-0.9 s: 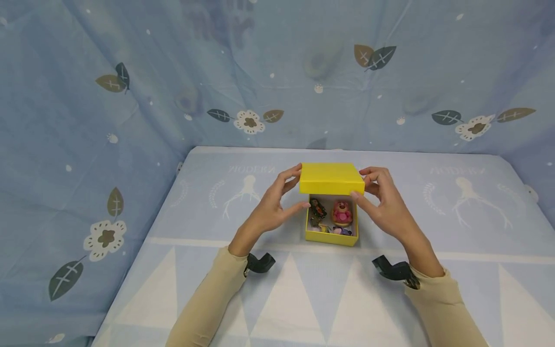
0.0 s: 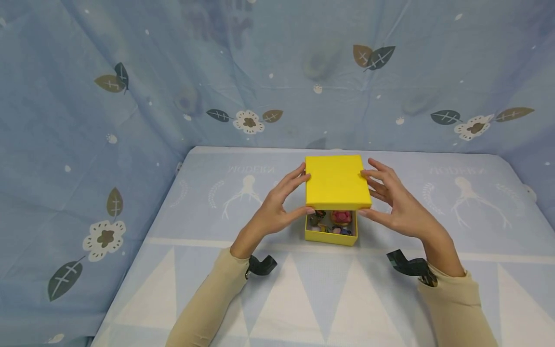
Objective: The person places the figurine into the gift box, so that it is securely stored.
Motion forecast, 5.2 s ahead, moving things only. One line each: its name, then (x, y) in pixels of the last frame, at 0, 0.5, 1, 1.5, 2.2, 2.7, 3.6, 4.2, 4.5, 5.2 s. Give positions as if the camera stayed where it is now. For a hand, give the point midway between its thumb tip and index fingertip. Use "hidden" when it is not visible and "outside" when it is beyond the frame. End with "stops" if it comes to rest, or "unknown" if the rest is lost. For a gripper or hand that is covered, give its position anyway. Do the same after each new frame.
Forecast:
yellow gift box lid: (336, 181) (336, 183) (335, 188) (334, 193) (333, 199) (333, 202) (333, 206) (333, 209) stops
left hand: (308, 194) (308, 194) (308, 197) (310, 203) (311, 209) (312, 212) (312, 219) stops
right hand: (358, 195) (356, 193) (352, 193) (348, 200) (346, 207) (345, 209) (344, 214) stops

